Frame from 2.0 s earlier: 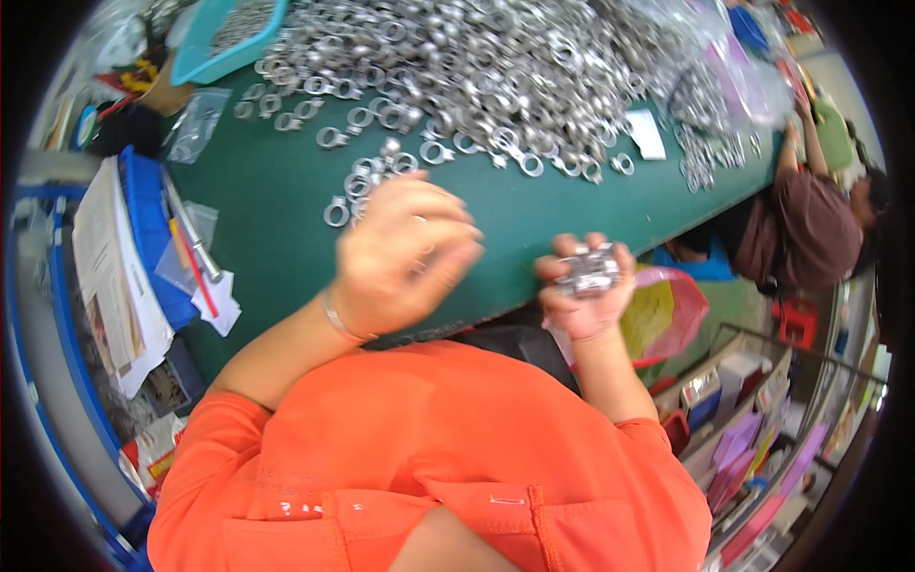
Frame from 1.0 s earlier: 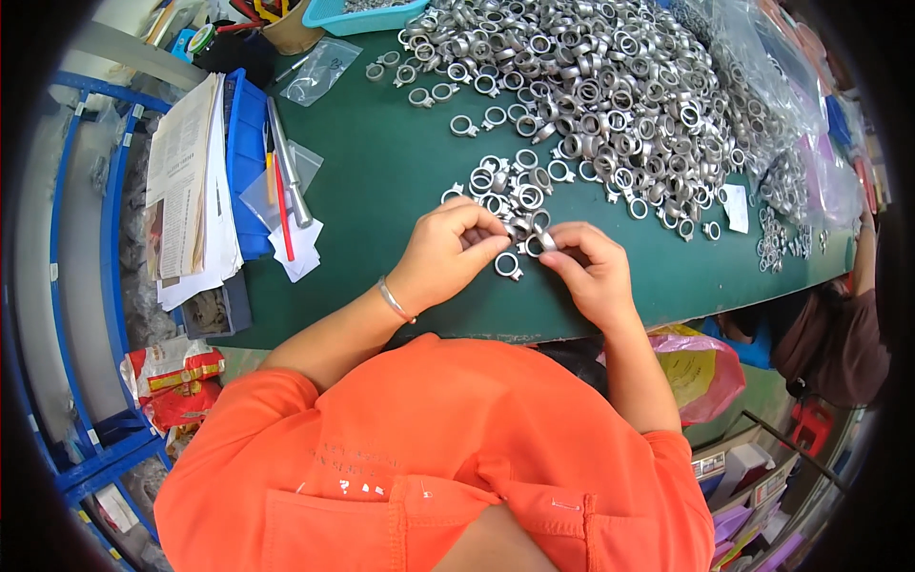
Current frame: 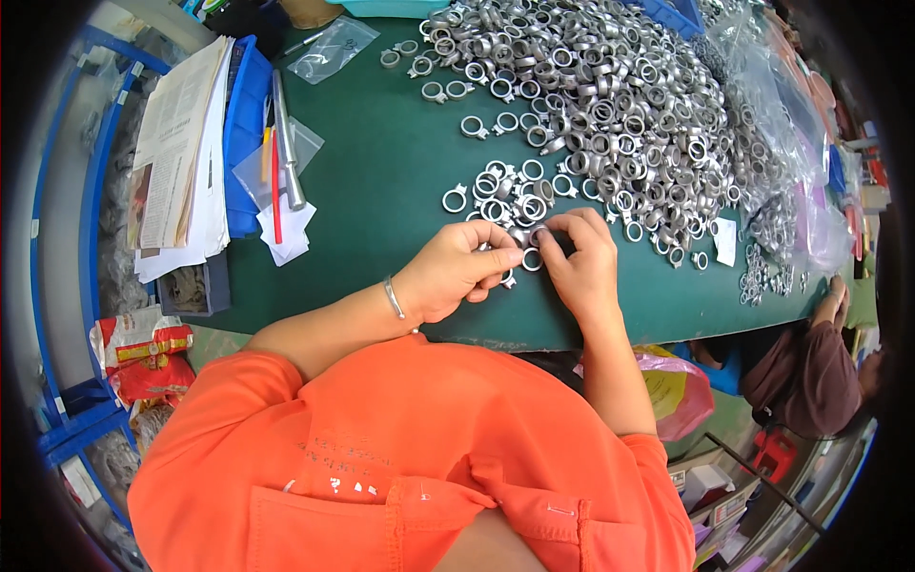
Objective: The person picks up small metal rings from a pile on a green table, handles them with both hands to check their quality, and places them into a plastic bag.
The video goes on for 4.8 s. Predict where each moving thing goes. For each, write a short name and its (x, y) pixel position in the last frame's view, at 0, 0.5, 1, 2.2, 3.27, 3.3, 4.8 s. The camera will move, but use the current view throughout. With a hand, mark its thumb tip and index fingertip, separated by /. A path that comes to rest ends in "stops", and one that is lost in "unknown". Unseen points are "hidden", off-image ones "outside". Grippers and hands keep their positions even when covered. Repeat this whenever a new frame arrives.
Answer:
handful of metal rings: hidden (492, 260) (485, 265) (492, 255) (477, 245) (475, 242) (482, 257)
metal ring: (539, 235) (546, 260) (493, 256) hidden hidden hidden hidden
left hand: (517, 246)/(513, 257) (529, 270)/(533, 259) (504, 228)/(527, 240) (499, 219)/(518, 230) (510, 255)/(501, 247) (507, 253)/(498, 247) (517, 268)/(515, 262)
right hand: (546, 233)/(554, 223) (543, 275)/(551, 266) (541, 257)/(549, 250) (541, 243)/(544, 235) (536, 269)/(557, 235) (539, 267)/(558, 232) (534, 274)/(544, 244)

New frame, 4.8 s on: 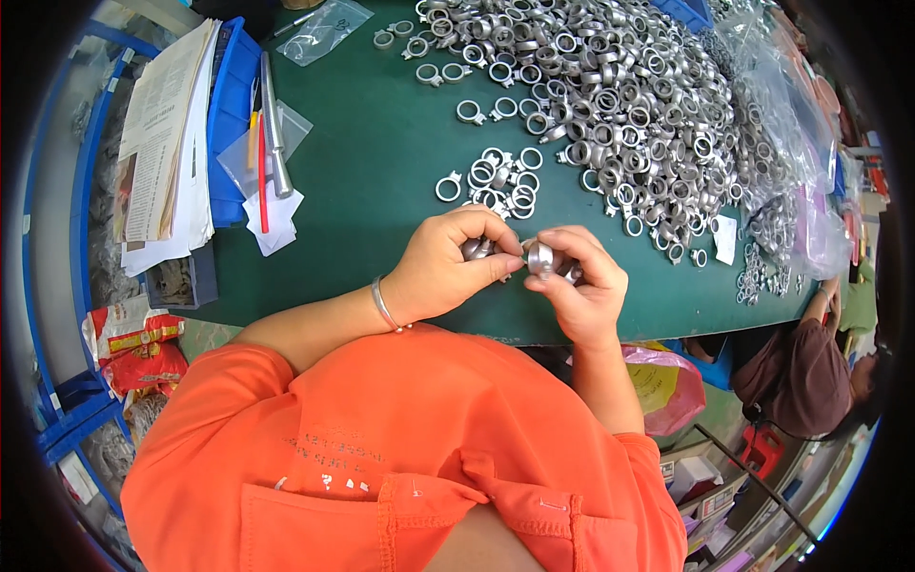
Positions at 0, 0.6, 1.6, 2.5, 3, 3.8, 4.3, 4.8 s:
handful of metal rings: (478, 249) (459, 235) (485, 287) (470, 246) (466, 245) (667, 370) hidden hidden
metal ring: hidden (523, 203) (510, 270) hidden hidden hidden hidden hidden
left hand: (514, 261)/(512, 255) (498, 245)/(491, 237) (514, 253)/(522, 263) (514, 261)/(512, 257) (504, 257)/(495, 238) (491, 215)/(498, 203) (483, 284)/(483, 273) (501, 263)/(503, 253)
right hand: (531, 268)/(543, 237) (531, 219)/(532, 203) (524, 282)/(521, 281) (527, 260)/(530, 259) (533, 270)/(536, 233) (686, 371)/(684, 363) (680, 363)/(685, 359) (544, 262)/(549, 254)

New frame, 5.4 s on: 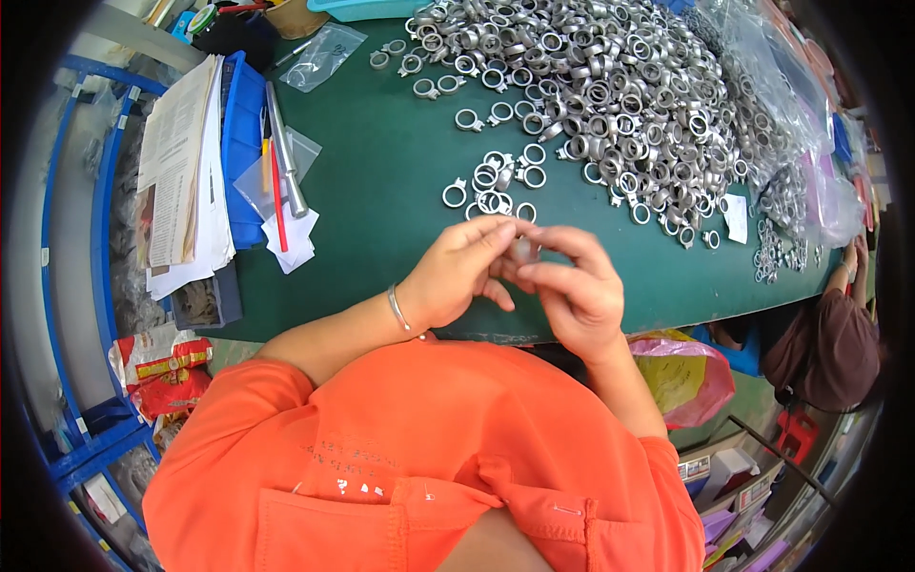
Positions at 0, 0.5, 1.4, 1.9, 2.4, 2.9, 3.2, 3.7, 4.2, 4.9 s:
handful of metal rings: hidden (479, 240) (485, 265) (463, 261) (485, 270) (462, 267) (446, 231) (477, 260) (465, 281) (459, 249)
metal ring: hidden (525, 214) (525, 214) (534, 228) (540, 244) (470, 260) hidden hidden hidden hidden
metal ring: hidden hidden hidden (501, 244) (501, 244) (501, 244) (507, 246) (518, 250) (472, 274) hidden
left hand: (514, 238)/(529, 229) (509, 240)/(509, 247) (501, 234)/(519, 237) (483, 228)/(484, 233) (517, 271)/(527, 250) (482, 237)/(483, 239) (479, 234)/(474, 232) (514, 265)/(512, 252) (474, 227)/(497, 253) (496, 249)/(498, 248)
right hand: (541, 272)/(540, 261) (534, 269)/(536, 256) (529, 286)/(526, 276) (539, 244)/(540, 241) (553, 256)/(551, 231) (540, 244)/(544, 238) (517, 240)/(520, 233) (532, 241)/(525, 231) (509, 299)/(492, 294) (518, 248)/(515, 238)

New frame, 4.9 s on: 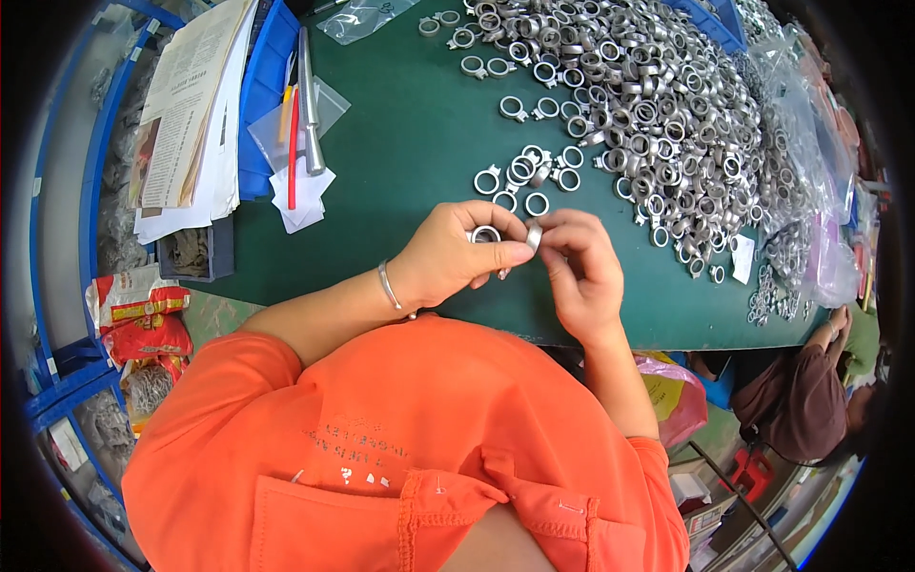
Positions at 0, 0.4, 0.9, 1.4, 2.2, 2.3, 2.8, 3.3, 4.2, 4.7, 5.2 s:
handful of metal rings: (485, 237) (484, 243) (472, 250) (481, 251) (485, 250) (487, 248) (492, 254) (488, 238) (482, 267) (488, 229) (480, 238)
metal ring: (536, 204) (536, 204) (535, 205) (533, 240) (542, 240) (541, 243) (540, 244) (542, 252) hidden hidden hidden
metal ring: (540, 176) (540, 176) (540, 176) (540, 176) (540, 176) (540, 176) (540, 176) (540, 176) (537, 171) (538, 221) hidden
left hand: (524, 245)/(524, 244) (516, 260)/(510, 246) (506, 241)/(502, 239) (521, 233)/(519, 243) (523, 239)/(523, 237) (525, 252)/(525, 244) (521, 265)/(527, 256) (530, 251)/(525, 243) (515, 242)/(510, 245) (527, 240)/(524, 233) (512, 233)/(506, 225)
right hand: (544, 248)/(545, 237) (541, 261)/(552, 227) (540, 220)/(542, 204) (535, 259)/(539, 249) (551, 250)/(536, 231) (558, 242)/(544, 223) (531, 266)/(537, 231) (539, 262)/(553, 239) (547, 181)/(555, 181) (552, 231)/(550, 219) (585, 208)/(579, 203)

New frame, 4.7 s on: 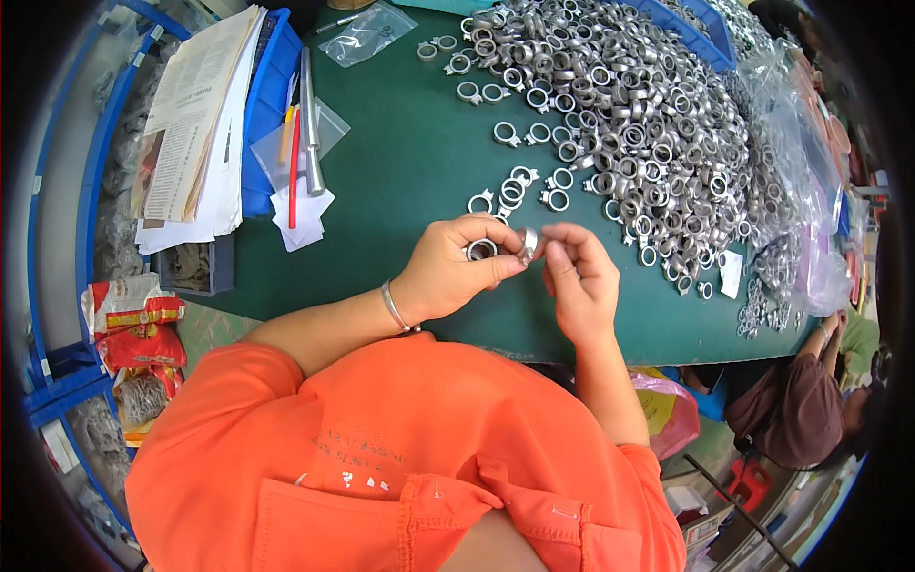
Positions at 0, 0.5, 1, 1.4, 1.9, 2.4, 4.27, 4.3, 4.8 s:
handful of metal rings: (482, 252) (473, 260) (489, 262) (488, 261) (487, 259) (497, 268) (473, 276) (463, 269) (463, 253)
metal ring: (558, 199) (558, 199) (534, 252) (545, 270) hidden hidden hidden hidden hidden
metal ring: (562, 177) (562, 177) (562, 177) (562, 177) (567, 184) (544, 251) hidden hidden hidden
metal ring: (498, 224) (498, 224) (498, 224) (498, 224) (498, 224) hidden (502, 226) (501, 225) (513, 258)
left hand: (519, 262)/(516, 255) (505, 255)/(499, 247) (524, 265)/(522, 259) (519, 276)/(530, 267) (519, 264)/(517, 260) (530, 277)/(534, 256) (492, 297)/(498, 283) (482, 286)/(485, 275) (504, 260)/(497, 263)
right hand: (542, 254)/(541, 242) (575, 230)/(569, 226) (535, 272)/(535, 262) (564, 245)/(532, 256) (572, 199)/(573, 192) (543, 266)/(548, 245) (520, 249)/(521, 233) (506, 242)/(506, 225) (516, 272)/(520, 260)

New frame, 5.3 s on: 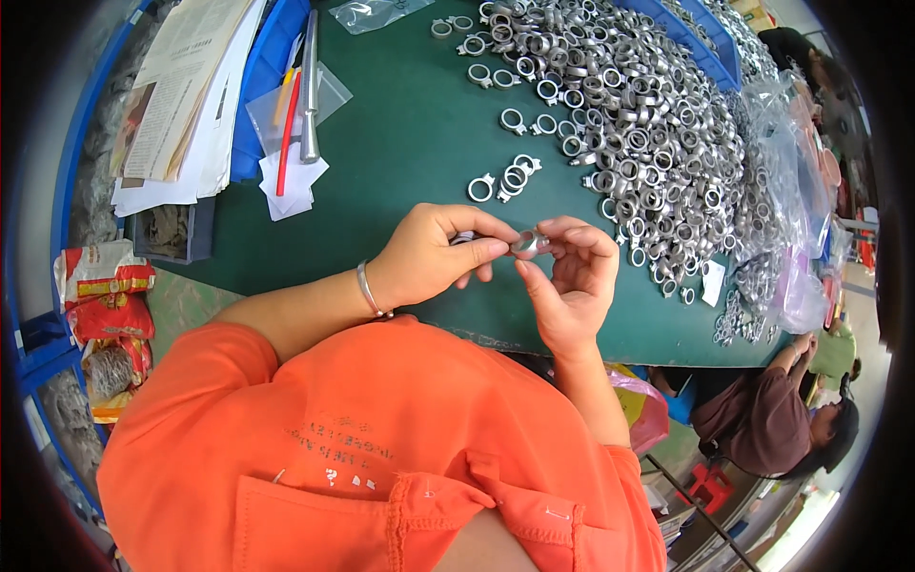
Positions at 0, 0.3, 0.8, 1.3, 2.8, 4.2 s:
handful of metal rings: (463, 237) (462, 255) (455, 226) (465, 230) (465, 228) (446, 219)
metal ring: (526, 245) (460, 255) hidden hidden hidden hidden
metal ring: (513, 177) (513, 177) (513, 226) (525, 238) hidden hidden
metal ring: hidden hidden (507, 184) (507, 184) (531, 236) hidden
left hand: (501, 247)/(511, 242) (481, 213)/(497, 235) (498, 230)/(500, 233) (509, 245)/(509, 234) (506, 248)/(505, 237) (485, 222)/(484, 215)
right hand: (519, 268)/(565, 233) (507, 246)/(516, 222) (520, 241)/(519, 232) (532, 249)/(542, 248) (525, 257)/(572, 230) (518, 198)/(523, 187)

